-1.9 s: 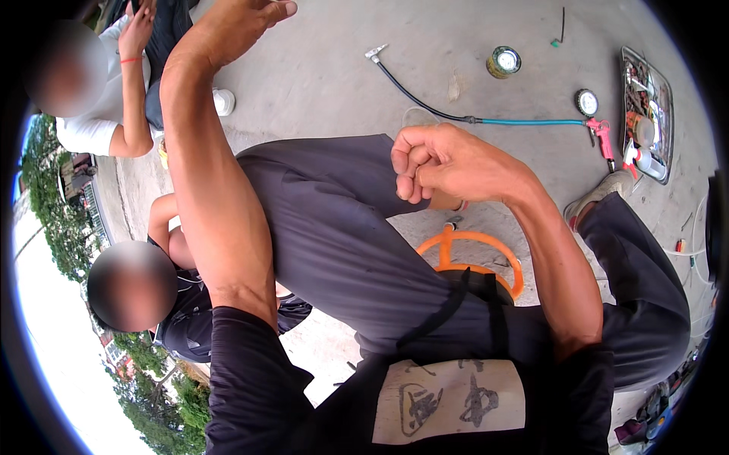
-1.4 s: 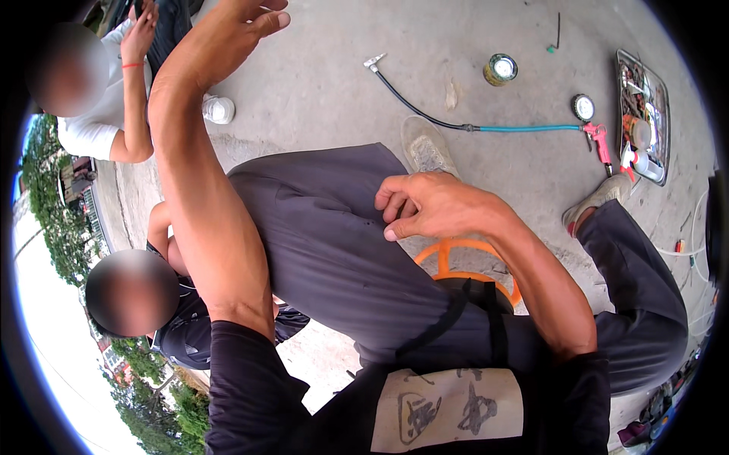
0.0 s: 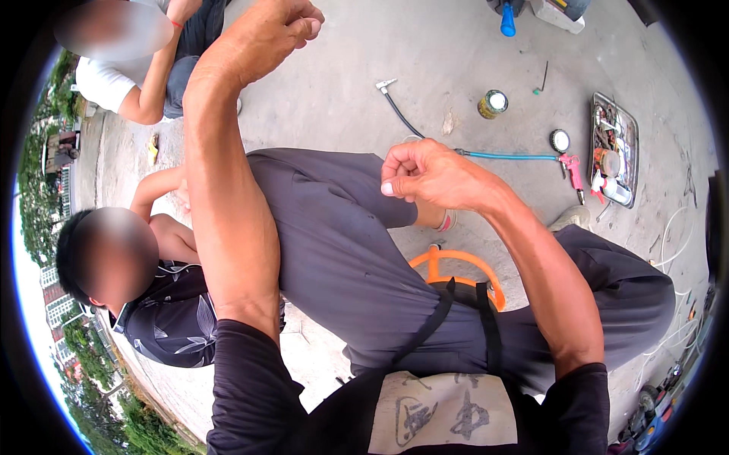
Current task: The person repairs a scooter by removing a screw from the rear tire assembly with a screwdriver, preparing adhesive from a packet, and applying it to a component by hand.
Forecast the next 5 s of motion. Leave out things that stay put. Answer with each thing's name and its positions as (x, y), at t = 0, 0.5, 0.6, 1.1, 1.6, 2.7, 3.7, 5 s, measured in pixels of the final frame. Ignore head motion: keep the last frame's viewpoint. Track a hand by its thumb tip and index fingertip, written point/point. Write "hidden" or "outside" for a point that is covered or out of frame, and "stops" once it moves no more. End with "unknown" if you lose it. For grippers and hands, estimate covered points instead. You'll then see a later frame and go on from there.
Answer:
left hand: (320, 23)/(316, 21) (429, 97)/(409, 81) (369, 86)/(348, 71) (376, 220)/(378, 201) (382, 192)/(384, 172) (404, 265)/(404, 232) (563, 227)/(547, 162) (613, 256)/(640, 200)
right hand: (385, 185)/(394, 188) (460, 229)/(407, 204) (497, 242)/(472, 221) (406, 217)/(411, 189) (419, 209)/(422, 191) (432, 203)/(444, 194) (567, 240)/(499, 194) (650, 195)/(610, 150)

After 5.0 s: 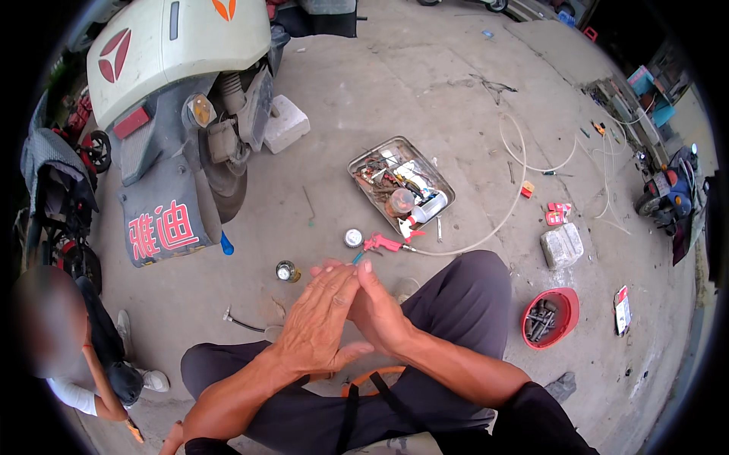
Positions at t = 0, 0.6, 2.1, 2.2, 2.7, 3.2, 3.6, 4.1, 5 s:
left hand: (375, 339)/(360, 278) (325, 327)/(315, 306) (312, 345)/(312, 330) (318, 351)/(317, 328) (243, 277)/(234, 274) (199, 242)/(187, 232) (190, 234)/(182, 235) (192, 228)/(193, 238) (188, 226)/(184, 233)
right hand: (368, 259)/(327, 261) (341, 367)/(320, 341) (336, 357)/(319, 346) (340, 346)/(322, 338) (334, 310)/(329, 296) (228, 254)/(238, 251) (210, 256)/(212, 265) (211, 246)/(213, 255) (211, 250)/(215, 257)

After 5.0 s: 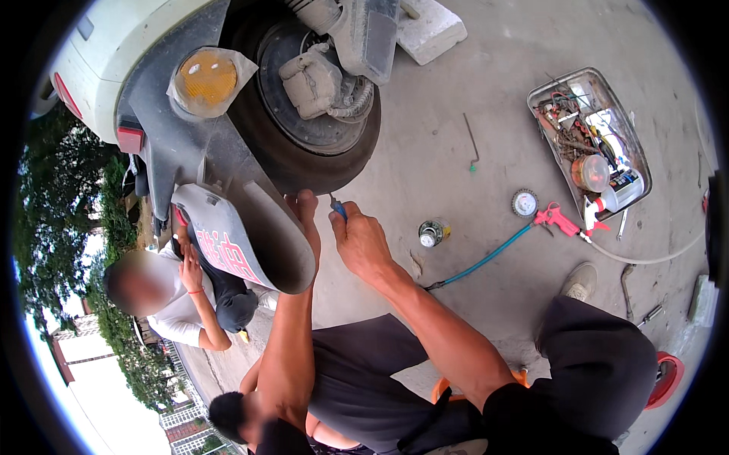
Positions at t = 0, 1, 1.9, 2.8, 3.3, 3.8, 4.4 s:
blue-handled screwdriver: (339, 210) (360, 237) stops
yellow and blue foil packet: (608, 136) (610, 148) (622, 139) (506, 364) (456, 386) (445, 383) (464, 398)
left hand: (304, 192)/(303, 193) (327, 207)/(302, 189) (375, 298)/(359, 280) (501, 349)/(489, 270) (462, 307)/(465, 290) (463, 322)/(454, 317) (457, 361)/(460, 373)
right hand: (338, 216)/(346, 220) (603, 131)/(595, 119) (627, 130)/(628, 127) (595, 251)/(586, 237) (485, 357)/(488, 287) (483, 329)/(477, 299) (467, 381)/(461, 311)

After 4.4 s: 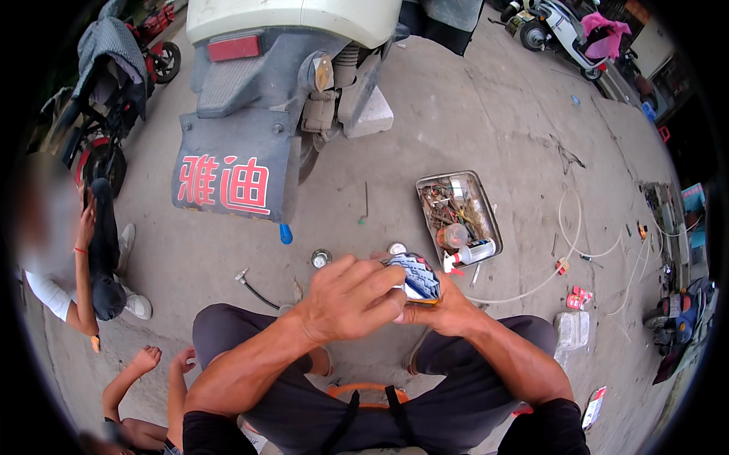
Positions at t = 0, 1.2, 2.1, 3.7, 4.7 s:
yellow and blue foil packet: (417, 282) (406, 301) (417, 310) (411, 308) (406, 301)
left hand: (383, 301)/(395, 295) (376, 319)/(385, 302) (396, 325)/(397, 320) (380, 314)/(379, 303) (364, 275)/(360, 267)
right hand: (392, 319)/(380, 270) (391, 324)/(375, 265) (400, 335)/(382, 278) (404, 336)/(391, 286) (420, 284)/(397, 284)

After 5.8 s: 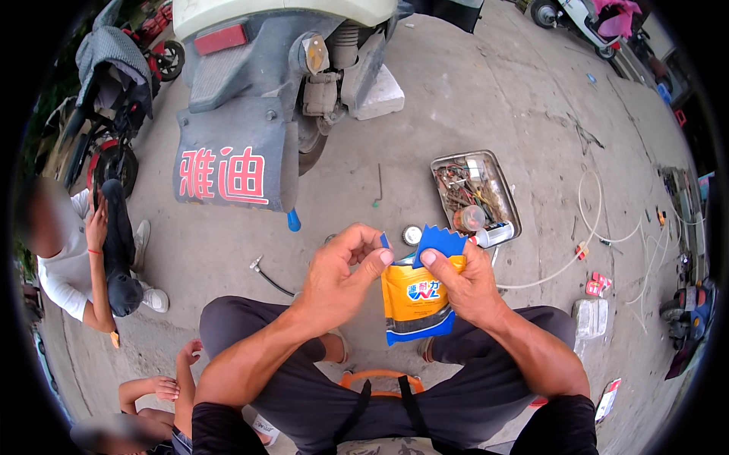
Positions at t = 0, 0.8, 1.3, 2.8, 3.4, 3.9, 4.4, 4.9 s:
yellow and blue foil packet: (417, 298) (401, 321) (411, 290) (424, 311) (423, 315) (405, 309) (411, 286) (417, 277)
blue sheet of tire repair strips: (440, 245) (432, 263) (450, 258) (411, 256) (424, 263) (386, 248) (382, 243) (375, 237)
single blue tire repair strip: (385, 242) (355, 245) (411, 241) (393, 231) (290, 199) (375, 222) (322, 228) (313, 223)
left hand: (390, 256)/(386, 253) (356, 241)/(357, 240) (393, 245)/(393, 227) (380, 245)/(379, 244) (315, 213)/(316, 214) (388, 265)/(379, 240) (369, 247)/(350, 238) (361, 244)/(347, 235)
right hand: (423, 258)/(420, 259) (400, 288)/(401, 289) (416, 273)/(420, 278) (414, 274)/(412, 275) (415, 282)/(415, 287) (404, 290)/(402, 274) (416, 278)/(419, 264) (427, 268)/(425, 251)

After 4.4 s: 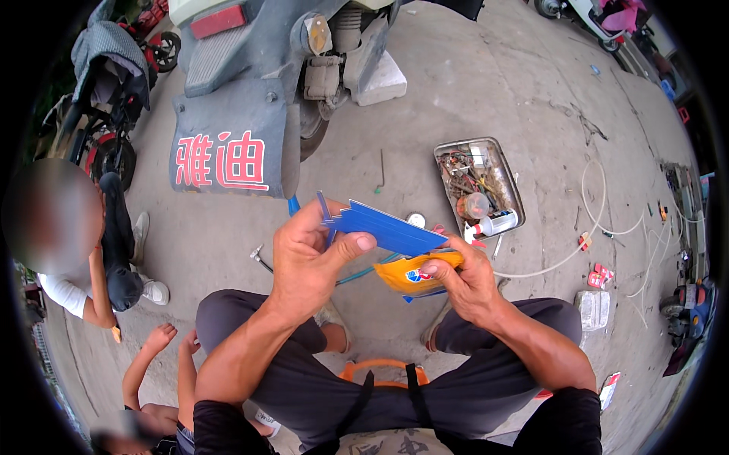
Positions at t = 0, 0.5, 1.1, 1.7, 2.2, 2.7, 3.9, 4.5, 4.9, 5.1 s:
yellow and blue foil packet: (417, 274) (424, 265) (424, 267) (414, 263) (415, 268) (405, 268) (404, 268) (407, 277) (479, 171) (483, 163)
blue sheet of tire repair strips: (390, 230) (382, 223) (379, 236) (370, 232) (379, 240) (384, 263) (389, 258) hidden hidden hidden
single blue tire repair strip: (326, 214) (316, 209) (334, 208) (328, 213) (338, 215) hidden hidden (393, 249) (376, 219) (370, 226)
left hand: (376, 233)/(356, 224) (367, 231)/(353, 221) (366, 247)/(357, 231) (352, 240)/(339, 234) (374, 257)/(363, 246) (379, 272)/(375, 259) (393, 272)/(382, 254) (390, 269)/(377, 254) (368, 233)/(358, 234) (359, 236)/(362, 237)
right hand: (422, 266)/(425, 252) (434, 255)/(432, 238) (434, 253)/(427, 238) (429, 259)/(417, 240) (427, 258)/(413, 238) (421, 264)/(406, 239) (417, 257)/(407, 241) (408, 276)/(398, 265) (494, 184)/(492, 174) (471, 195)/(470, 182)

